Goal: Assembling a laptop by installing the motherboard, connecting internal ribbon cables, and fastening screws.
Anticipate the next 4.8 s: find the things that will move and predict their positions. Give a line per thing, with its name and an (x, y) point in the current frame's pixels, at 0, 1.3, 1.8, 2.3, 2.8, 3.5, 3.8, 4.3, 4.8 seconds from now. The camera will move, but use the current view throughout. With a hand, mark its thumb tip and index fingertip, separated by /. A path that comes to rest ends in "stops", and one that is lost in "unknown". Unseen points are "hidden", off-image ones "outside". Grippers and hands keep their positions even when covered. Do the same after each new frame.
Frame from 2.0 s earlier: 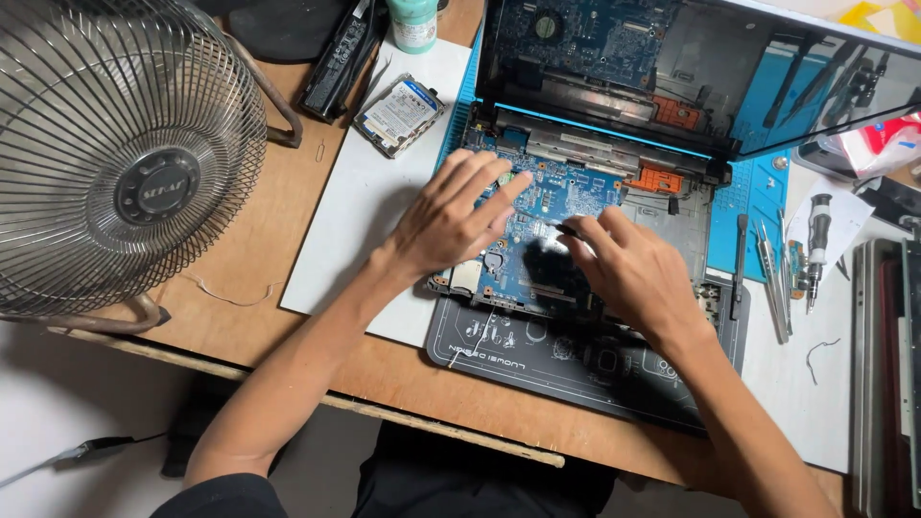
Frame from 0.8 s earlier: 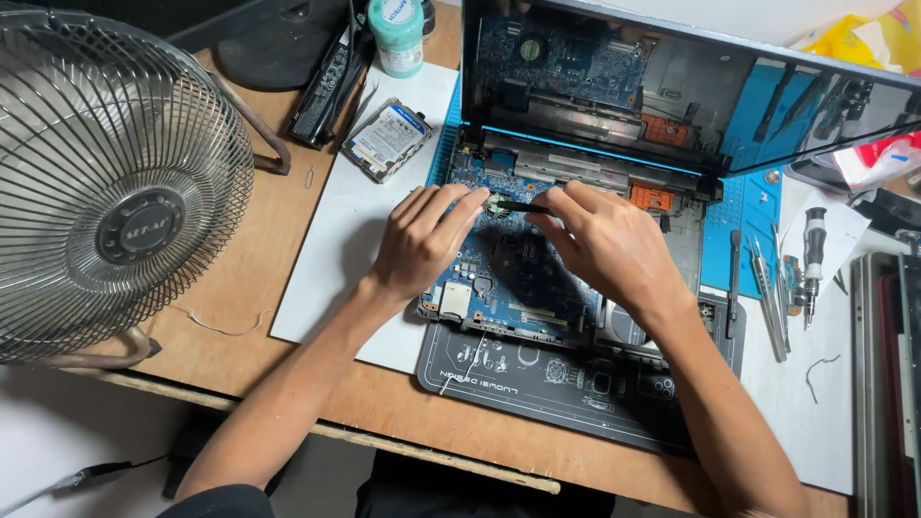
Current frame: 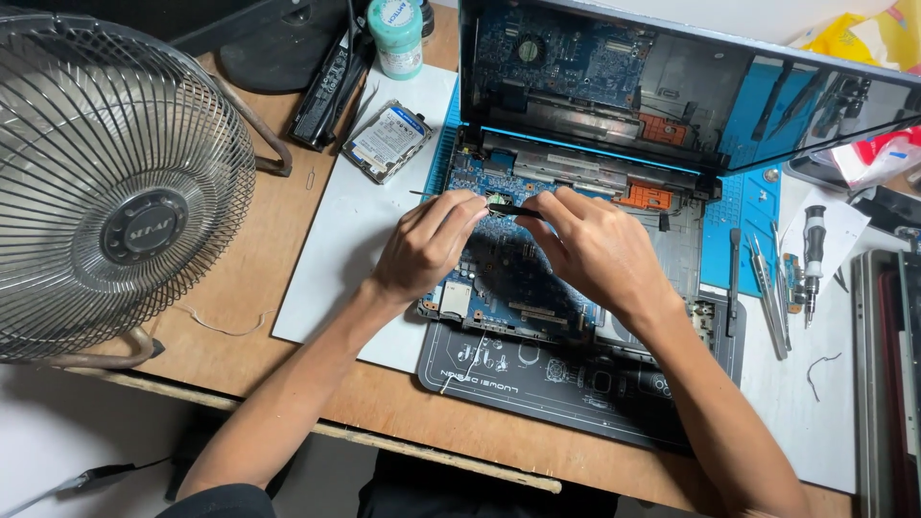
black screwdriver with blue cap: (515, 210) (518, 213) (554, 204) (635, 170) (622, 166) (612, 172) stops
left hand: (481, 210)/(491, 205) (462, 199)/(474, 196) (458, 192)/(464, 187) (465, 198)/(457, 193) (469, 202)/(462, 195) (469, 202)/(468, 198) (464, 202)/(468, 198) (472, 206)/(471, 201) (470, 207)/(471, 201)
right hand: (532, 220)/(527, 214) (531, 221)/(527, 213) (549, 217)/(545, 202) (608, 173)/(616, 162) (608, 173)/(631, 153) (603, 175)/(619, 164) stops

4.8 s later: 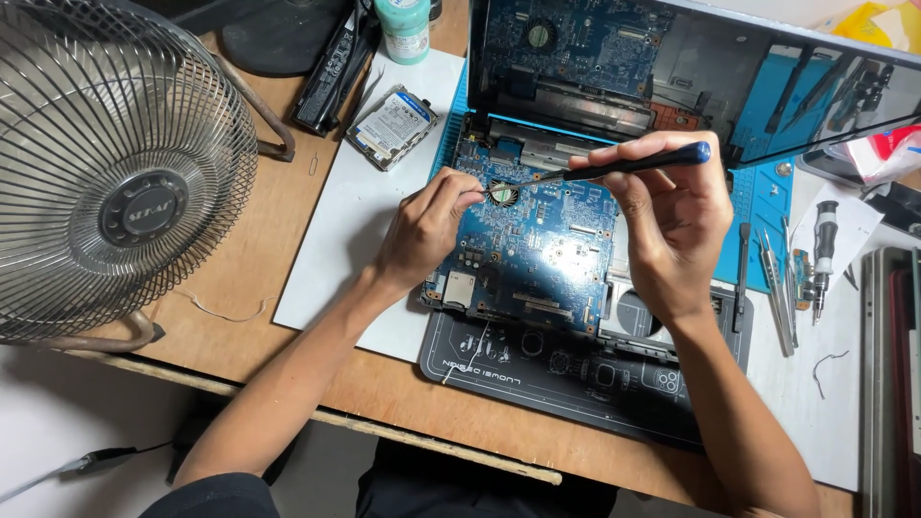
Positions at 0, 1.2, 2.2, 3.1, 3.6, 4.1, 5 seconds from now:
black screwdriver with blue cap: (625, 165) (623, 168) (592, 141) (495, 87) (487, 88) stops
left hand: (476, 196)/(477, 190) (479, 198)/(481, 197) (429, 177)/(461, 163) (448, 187)/(467, 163) stops
right hand: (614, 167)/(629, 158) (615, 169)/(631, 161) (587, 136)/(637, 103) (507, 84)/(530, 52) (488, 84)/(515, 54) (493, 72)/(509, 55) (473, 83)/(520, 67)

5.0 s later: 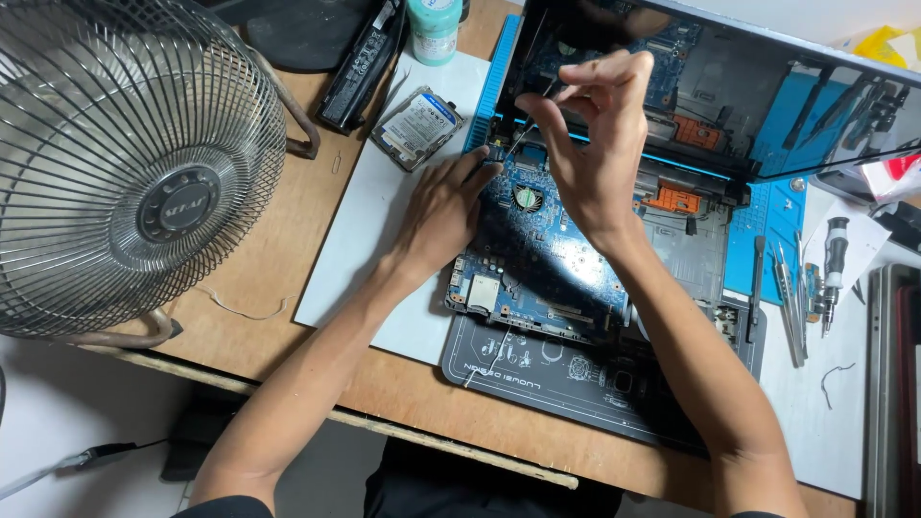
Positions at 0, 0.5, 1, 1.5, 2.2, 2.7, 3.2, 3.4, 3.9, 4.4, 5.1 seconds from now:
black screwdriver with blue cap: (543, 101) (533, 105) (535, 97) (535, 94) (539, 96) (547, 99) (598, 220) (616, 230) (669, 209) (697, 203) (852, 236)
right hand: (525, 92)/(578, 79) (515, 99)/(564, 90) (525, 88)/(559, 70) (538, 86)/(556, 66) (536, 84)/(564, 67) (536, 94)/(575, 69) (593, 208)/(591, 186) (661, 241)/(617, 215) (704, 233)/(676, 207) (714, 226)/(710, 195) (845, 257)/(849, 260)

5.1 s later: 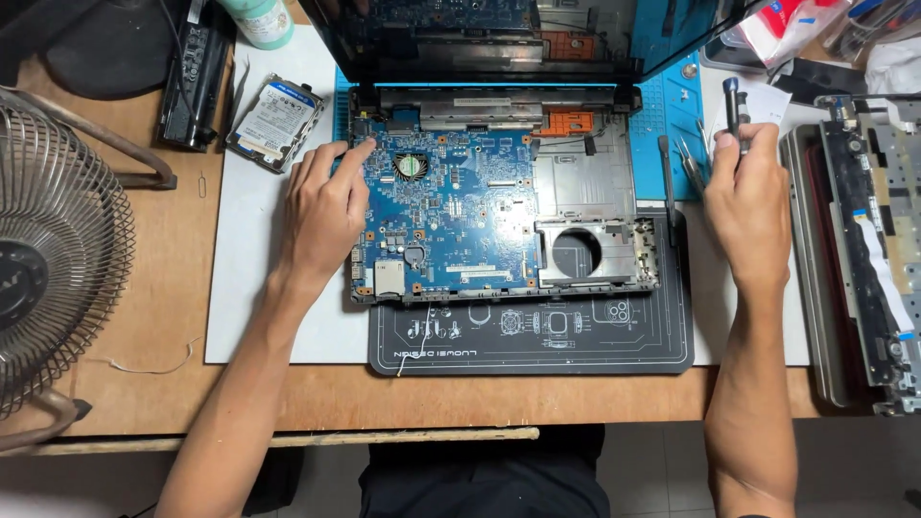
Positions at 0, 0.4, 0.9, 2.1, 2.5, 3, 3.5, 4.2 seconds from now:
black screwdriver with blue cap: (732, 115) (653, 150) (681, 156) (691, 135) (709, 128) (713, 127) (655, 143) (685, 142)
black plastic pry tool: (668, 187) (655, 183) (642, 178) (657, 155) (687, 145) hidden hidden hidden
left hand: (355, 172)/(370, 142) (349, 177)/(367, 145) (351, 175)/(366, 144) (352, 176)/(367, 144) (351, 176)/(366, 143) (351, 176)/(366, 144) (365, 171)/(380, 145) (528, 185)/(534, 171)
right hand: (730, 139)/(738, 140) (654, 171)/(665, 178) (685, 175)/(696, 178) (689, 153)/(698, 152) (709, 147)/(717, 144) (713, 149)/(724, 148) (655, 167)/(668, 146) (692, 169)/(700, 154)

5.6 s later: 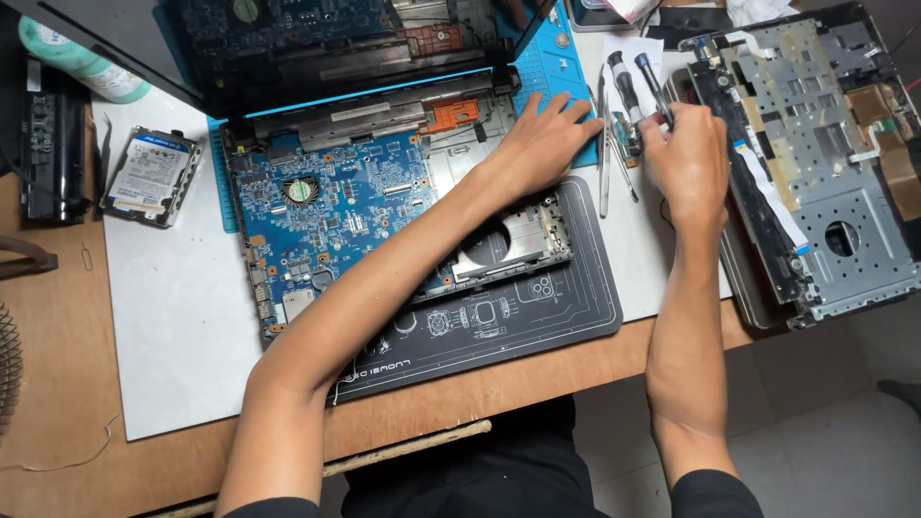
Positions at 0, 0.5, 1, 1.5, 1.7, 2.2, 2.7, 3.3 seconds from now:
black screwdriver with blue cap: (655, 89) (639, 102) (654, 95) (578, 93) (588, 78) (549, 112) (543, 111) (540, 113)
small blue circuit board: (625, 137) (629, 133) (632, 124) (559, 113) (531, 123) (475, 149) stops
left hand: (562, 144)/(604, 119) (574, 141)/(605, 124) (569, 131)/(587, 124) (557, 108)/(547, 118) (530, 107)/(524, 116) (470, 133)/(471, 145) (470, 141)/(475, 146) (467, 141)/(471, 143)
right hand: (650, 119)/(656, 135) (619, 154)/(650, 150) (634, 146)/(659, 141) (553, 140)/(588, 148) (595, 102)/(591, 111) (555, 133)/(563, 122) (547, 137)/(557, 123) (539, 130)/(555, 116)

